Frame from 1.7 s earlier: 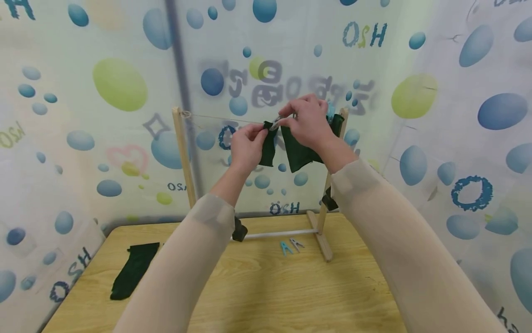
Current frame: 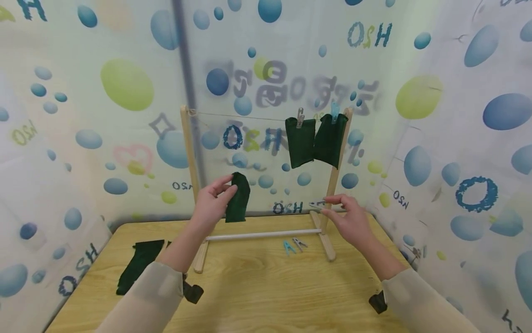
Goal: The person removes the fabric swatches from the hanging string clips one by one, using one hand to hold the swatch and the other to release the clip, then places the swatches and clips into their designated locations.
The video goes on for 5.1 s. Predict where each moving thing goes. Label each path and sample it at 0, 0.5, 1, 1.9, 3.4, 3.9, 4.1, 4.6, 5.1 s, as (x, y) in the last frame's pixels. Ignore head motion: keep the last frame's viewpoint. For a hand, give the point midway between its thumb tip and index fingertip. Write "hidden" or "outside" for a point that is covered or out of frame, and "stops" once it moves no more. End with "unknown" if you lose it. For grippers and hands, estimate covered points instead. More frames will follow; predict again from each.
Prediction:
small narrow green fabric swatch: (239, 198) (227, 223) (225, 243) (229, 265) (225, 276) (220, 275) (217, 274) stops
gray clothespin: (318, 205) (318, 233) (317, 255) (315, 268) (313, 265) (314, 262) (315, 260) (315, 256) (315, 255)
left hand: (230, 180) (219, 205) (217, 227) (225, 249) (221, 274) (217, 276) (213, 274) stops
right hand: (320, 206) (317, 235) (315, 256) (318, 271) (313, 271) (313, 268) (315, 266) (316, 261) (315, 259)

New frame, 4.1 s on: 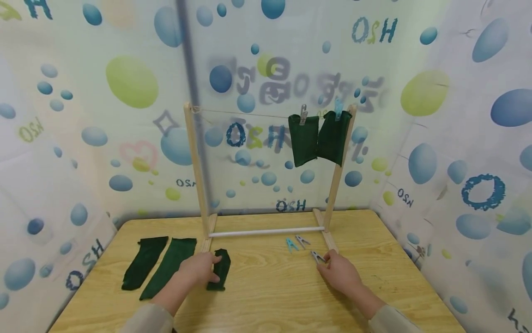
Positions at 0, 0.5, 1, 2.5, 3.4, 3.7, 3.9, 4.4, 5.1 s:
left hand: (217, 270) (215, 269) (215, 267) (217, 264) (232, 240) (238, 235) (243, 228) (268, 203) (285, 146)
right hand: (317, 264) (318, 259) (318, 256) (308, 273) (318, 235) (324, 218) (326, 207) (325, 173) (308, 114)

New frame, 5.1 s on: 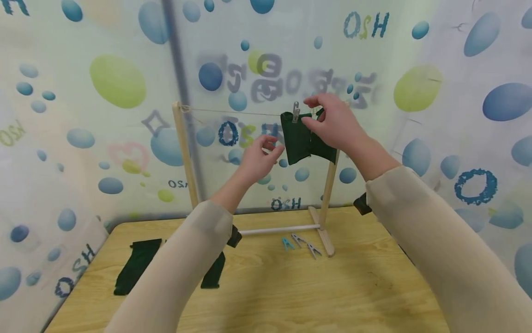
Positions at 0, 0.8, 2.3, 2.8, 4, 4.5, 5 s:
rectangular green fabric swatch: (296, 138) (296, 140) (294, 144) (293, 144) (262, 208) (253, 230) (254, 247)
gray clothespin: (296, 112) (296, 112) (298, 116) (300, 113) (317, 204) (316, 246) (314, 265)
left hand: (278, 144) (285, 123) (280, 122) (278, 122) (254, 185) (246, 211) (249, 228)
right hand: (300, 111) (290, 107) (299, 111) (303, 111) (318, 205) (316, 245) (314, 264)

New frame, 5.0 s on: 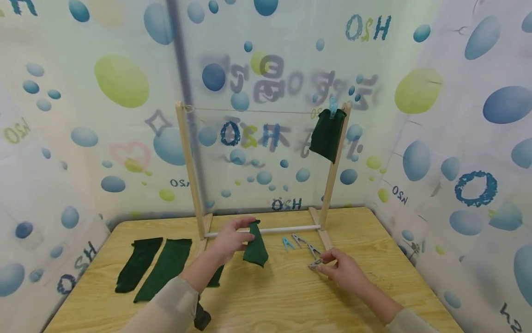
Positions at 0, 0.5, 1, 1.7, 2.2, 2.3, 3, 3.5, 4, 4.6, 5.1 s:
rectangular green fabric swatch: (255, 246) (260, 260) (250, 266) (249, 267) (245, 268) (245, 268) (245, 266) (245, 268) (241, 271) stops
gray clothespin: (315, 265) (308, 266) (305, 261) (303, 260) stops
left hand: (250, 228) (253, 245) (241, 256) (241, 267) (240, 273) (240, 272) (238, 270) (238, 272) stops
right hand: (314, 264) (311, 269) (307, 267) (303, 267) (298, 265) stops

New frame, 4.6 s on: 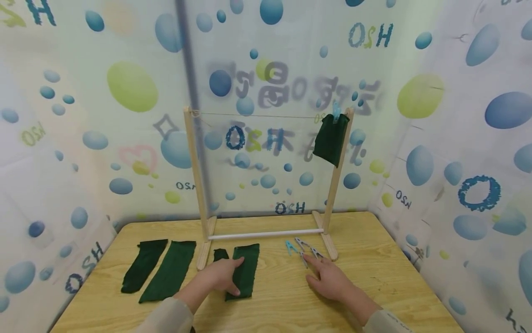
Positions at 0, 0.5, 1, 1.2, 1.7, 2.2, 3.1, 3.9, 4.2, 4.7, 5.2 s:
left hand: (239, 276) (240, 276) (238, 277) (238, 275) (252, 257) (272, 234) (303, 171) (316, 128) (320, 125) (318, 127) (320, 123)
right hand: (300, 267) (300, 267) (300, 267) (301, 267) (313, 257) (333, 221) (352, 138) (335, 103) (331, 102) (332, 106) (337, 106)

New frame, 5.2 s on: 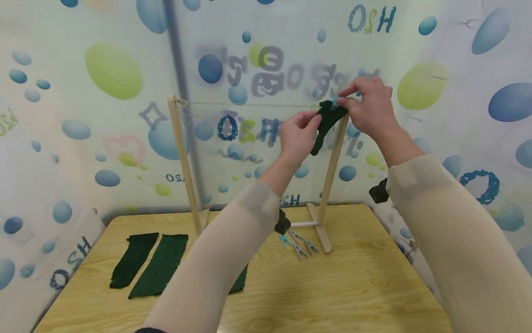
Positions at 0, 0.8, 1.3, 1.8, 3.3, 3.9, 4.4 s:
wide dark green fabric swatch: (326, 121) (313, 143) (288, 197) (274, 234) (272, 282) (275, 282) (275, 278)
light blue clothespin: (336, 103) (336, 121) (339, 177) (334, 224) (331, 263) stops
left hand: (316, 114) (298, 125) (278, 168) (265, 206) (260, 256) (274, 285) (274, 282)
right hand: (335, 96) (338, 118) (337, 177) (335, 226) (331, 263) stops

